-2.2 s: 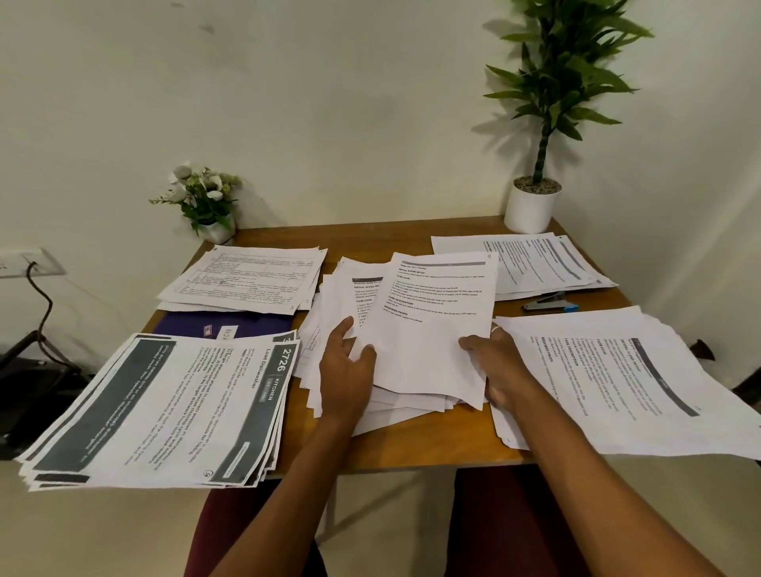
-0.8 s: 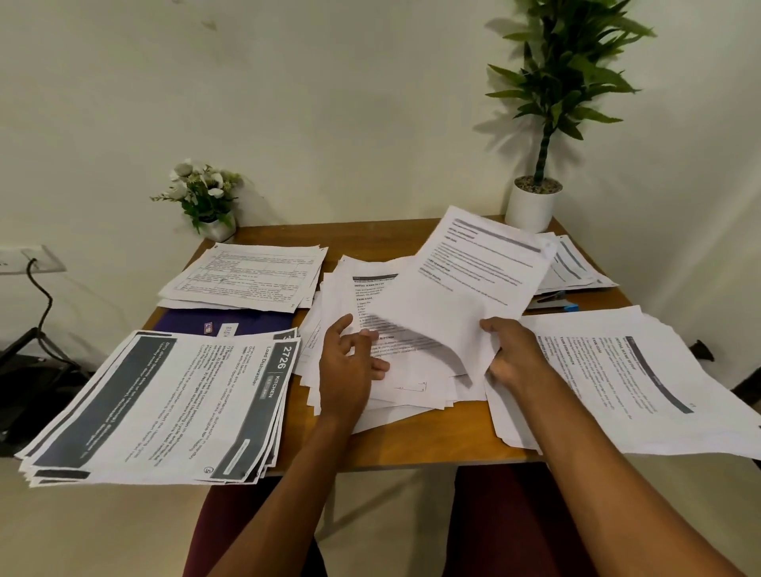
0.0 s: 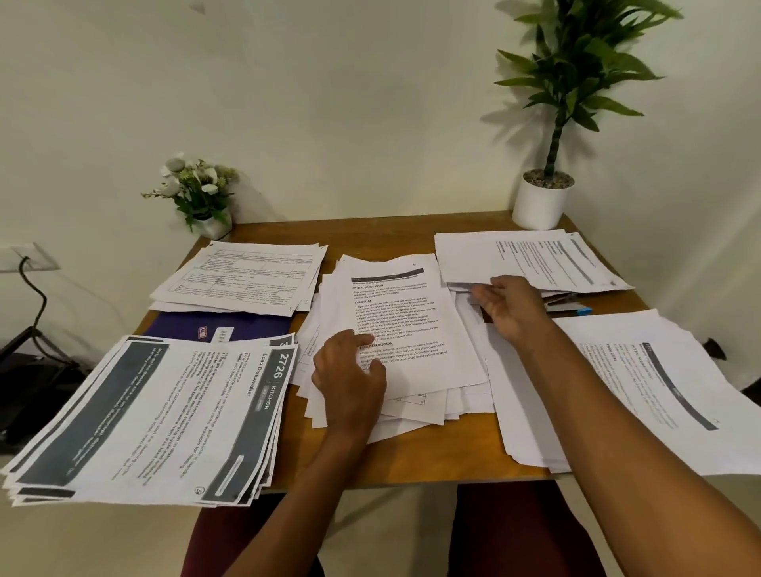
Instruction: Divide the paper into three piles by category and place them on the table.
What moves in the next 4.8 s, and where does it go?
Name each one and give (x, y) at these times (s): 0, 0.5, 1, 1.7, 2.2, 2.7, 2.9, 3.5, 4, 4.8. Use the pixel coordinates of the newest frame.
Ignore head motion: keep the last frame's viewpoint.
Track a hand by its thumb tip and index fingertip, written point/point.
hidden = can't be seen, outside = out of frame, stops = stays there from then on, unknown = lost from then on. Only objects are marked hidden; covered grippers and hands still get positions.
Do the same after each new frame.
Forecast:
dense text sheet with dark header bar: (401, 322) (401, 322) (400, 327) (440, 316) (528, 353) (597, 383) stops
sheet with printed table: hidden hidden hidden (414, 361) (414, 361) (414, 361) (414, 361) (393, 363) (351, 335) (254, 269)
left hand: (378, 359)/(367, 337) (395, 351)/(342, 326) (351, 327)/(355, 335) (385, 357)/(367, 343) unknown
right hand: (488, 286)/(484, 280) (430, 338)/(445, 312) (432, 321)/(455, 298) (471, 320)/(495, 302) (462, 356)/(441, 347) (475, 336)/(465, 326) (430, 345)/(445, 319) (434, 336)/(435, 327) (389, 325)/(388, 309) (406, 314)/(396, 307)

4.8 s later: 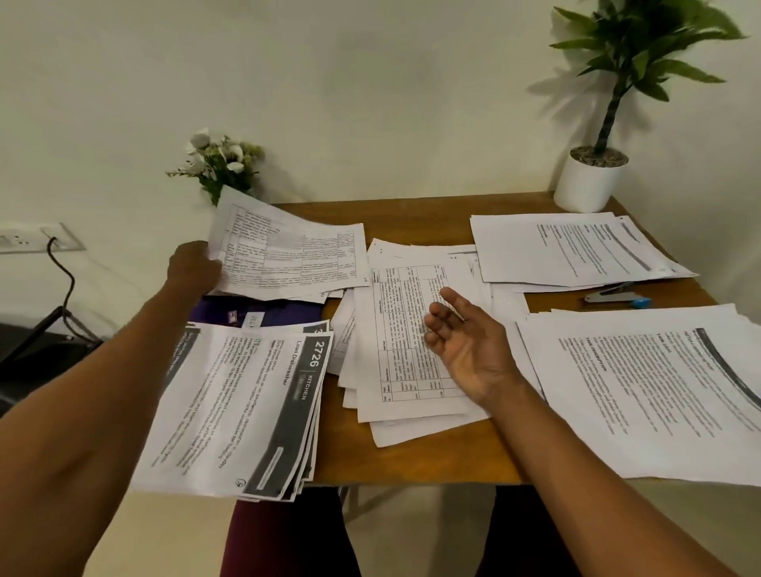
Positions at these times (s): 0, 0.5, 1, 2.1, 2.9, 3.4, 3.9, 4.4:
sheet with printed table: (289, 252) (282, 270) (282, 270) (282, 270) (282, 270) hidden hidden hidden
sheet with printed table: (410, 330) (410, 330) (410, 330) (422, 304) (332, 250) (262, 247) (270, 261) (270, 261)
sheet with printed table: hidden hidden hidden hidden (428, 328) (428, 328) (428, 328) (454, 322)
left hand: (214, 269)/(214, 262) (377, 303)/(362, 311) (386, 304)/(369, 296) (347, 251)/(359, 262) (274, 300)/(264, 291) (200, 273)/(186, 269) (303, 271)/(294, 259) (387, 300)/(374, 271)
right hand: (451, 302)/(439, 294) (455, 300)/(441, 294) (458, 299)/(441, 294) (471, 290)/(466, 280) (422, 322)/(428, 315) (425, 332)/(419, 336) (430, 332)/(423, 335) (437, 324)/(432, 328)

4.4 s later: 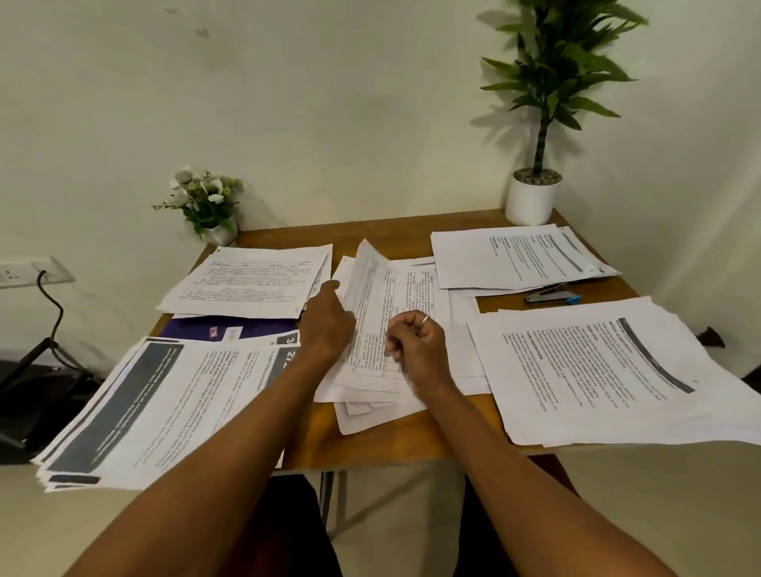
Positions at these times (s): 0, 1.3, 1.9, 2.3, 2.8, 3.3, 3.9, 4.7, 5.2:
sheet with printed table: (383, 312) (296, 292) (233, 265) (227, 278) stops
sheet with printed table: hidden (368, 314) (368, 314) (368, 314) (368, 314) (369, 312) (370, 292) (353, 263) (297, 255)
left hand: (351, 308)/(339, 284) (279, 314)/(275, 304) (191, 295)/(184, 293) (252, 281)/(252, 274) (337, 310)/(320, 315) (334, 308)/(325, 312) (331, 263)/(334, 278) (298, 295)/(308, 291) (294, 299)/(282, 292)
right hand: (393, 326)/(388, 329) (361, 316)/(371, 303) (370, 334)/(370, 338) (376, 329)/(373, 335) (389, 321)/(386, 327) (391, 320)/(387, 325) (416, 291)/(447, 285) (383, 305)/(388, 298) (345, 319)/(356, 310)

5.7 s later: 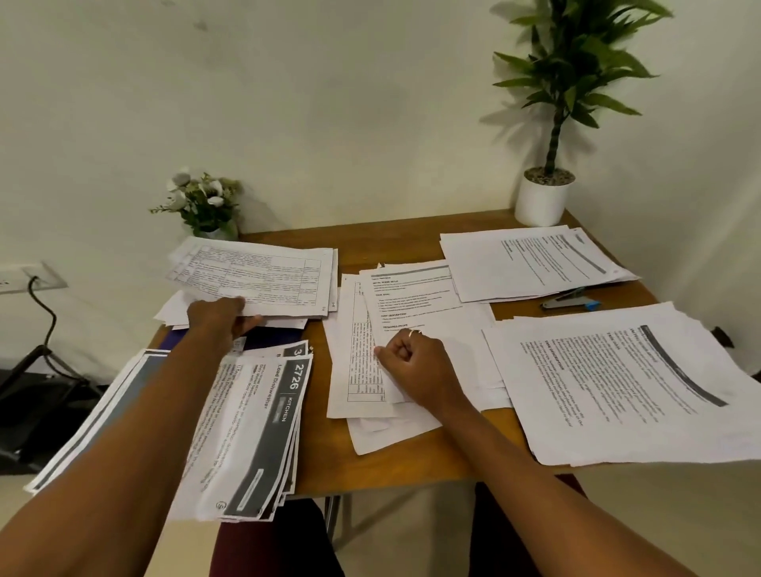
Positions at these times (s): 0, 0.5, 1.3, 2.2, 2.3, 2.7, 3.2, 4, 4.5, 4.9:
printed sheet with short text sections: (419, 315) (419, 315) (416, 311) (537, 256) (536, 256) (534, 263) (543, 268) stops
sheet with printed table: (363, 357) (363, 357) (363, 357) (363, 357) (363, 357) (405, 339) (417, 332) (418, 268) (318, 259) (266, 265)
left hand: (244, 303)/(227, 299) (372, 325)/(356, 309) (341, 306)/(336, 283) (395, 354)/(356, 332) (397, 354)/(353, 331) (393, 354)/(344, 329) (357, 340)/(361, 320) (352, 326)/(364, 320) (311, 311)/(298, 312) (254, 299)/(237, 299)
right hand: (379, 348)/(391, 359) (423, 315)/(408, 339) (442, 301)/(460, 288) (539, 270)/(561, 269) (538, 268)/(559, 268) (534, 269)/(566, 270) (466, 301)/(491, 278) (431, 302)/(448, 284) (392, 319)/(404, 308) (408, 334)/(409, 336)

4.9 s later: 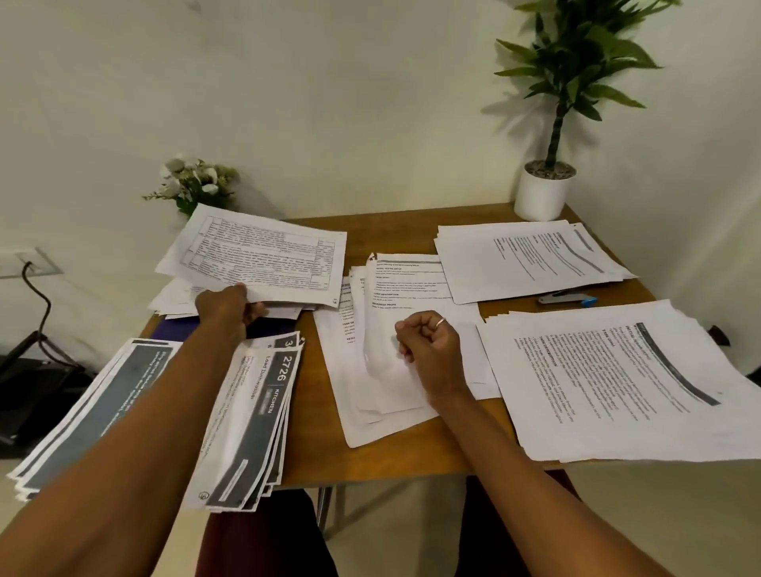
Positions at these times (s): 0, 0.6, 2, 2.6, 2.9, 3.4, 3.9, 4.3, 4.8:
sheet with printed table: (259, 255) (263, 273) stops
printed sheet with short text sections: (410, 303) (410, 303) (550, 277) (541, 267) (586, 289) (586, 289) (586, 289) hidden hidden
printed sheet with short text sections: hidden hidden (418, 336) (413, 331) (414, 326) (409, 323) (454, 314) (508, 261) (521, 254)
printed sheet with short text sections: hidden hidden hidden hidden hidden (331, 287) (360, 332) (397, 351) (396, 351)
left hand: (246, 289)/(229, 289) (384, 324)/(366, 324) (391, 347)/(361, 332) (362, 340)/(338, 320) (351, 337)/(352, 340) (341, 346)/(327, 327) (336, 345)/(336, 342) (348, 354)/(335, 331) (346, 355)/(334, 333)
right hand: (401, 327)/(402, 330) (413, 322)/(404, 327) (519, 288)/(526, 280) (538, 279)/(556, 271) (499, 294)/(504, 271) (444, 305)/(455, 292) (499, 284)/(510, 284) (538, 290)/(550, 285) (536, 272)/(556, 268)

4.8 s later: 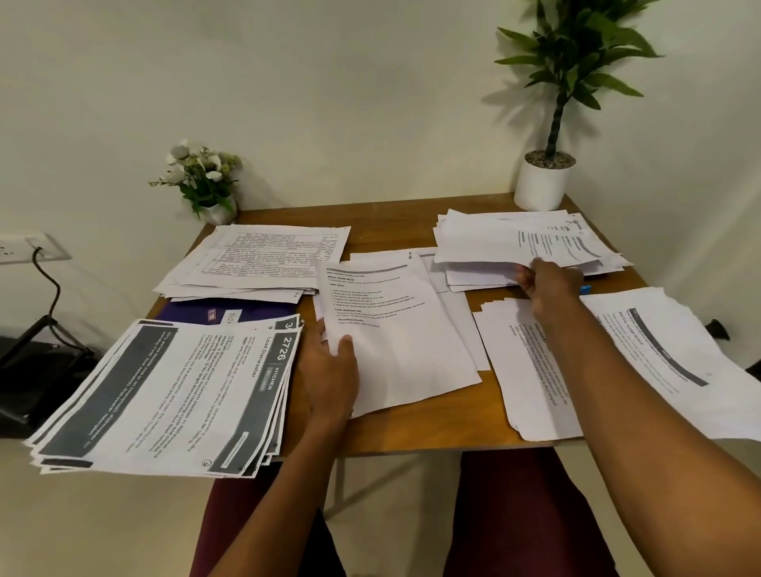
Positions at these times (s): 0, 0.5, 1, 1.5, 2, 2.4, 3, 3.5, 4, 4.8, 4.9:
printed sheet with short text sections: (392, 333) (393, 328) (407, 318) (485, 269) (537, 242) stops
printed sheet with short text sections: hidden hidden hidden (382, 328) (382, 328) (393, 326) (393, 324) (410, 310) (402, 302) (517, 253) (517, 252)
left hand: (344, 337)/(333, 315) (344, 334)/(331, 312) (355, 327)/(354, 303) (374, 348)/(360, 328) (393, 347)/(336, 316) (363, 349)/(334, 305) (349, 354)/(331, 320) (344, 343)/(324, 308) (325, 342)/(302, 313) (383, 351)/(356, 336) (384, 353)/(351, 337)
right hand: (532, 260)/(552, 256) (533, 266)/(576, 253) (440, 301)/(439, 292) (512, 287)/(518, 281) (523, 261)/(546, 254) (483, 286)/(495, 280) (477, 299)/(476, 288) (455, 292)/(467, 276) (450, 305)/(448, 304) (514, 276)/(533, 256) (505, 277)/(528, 254)

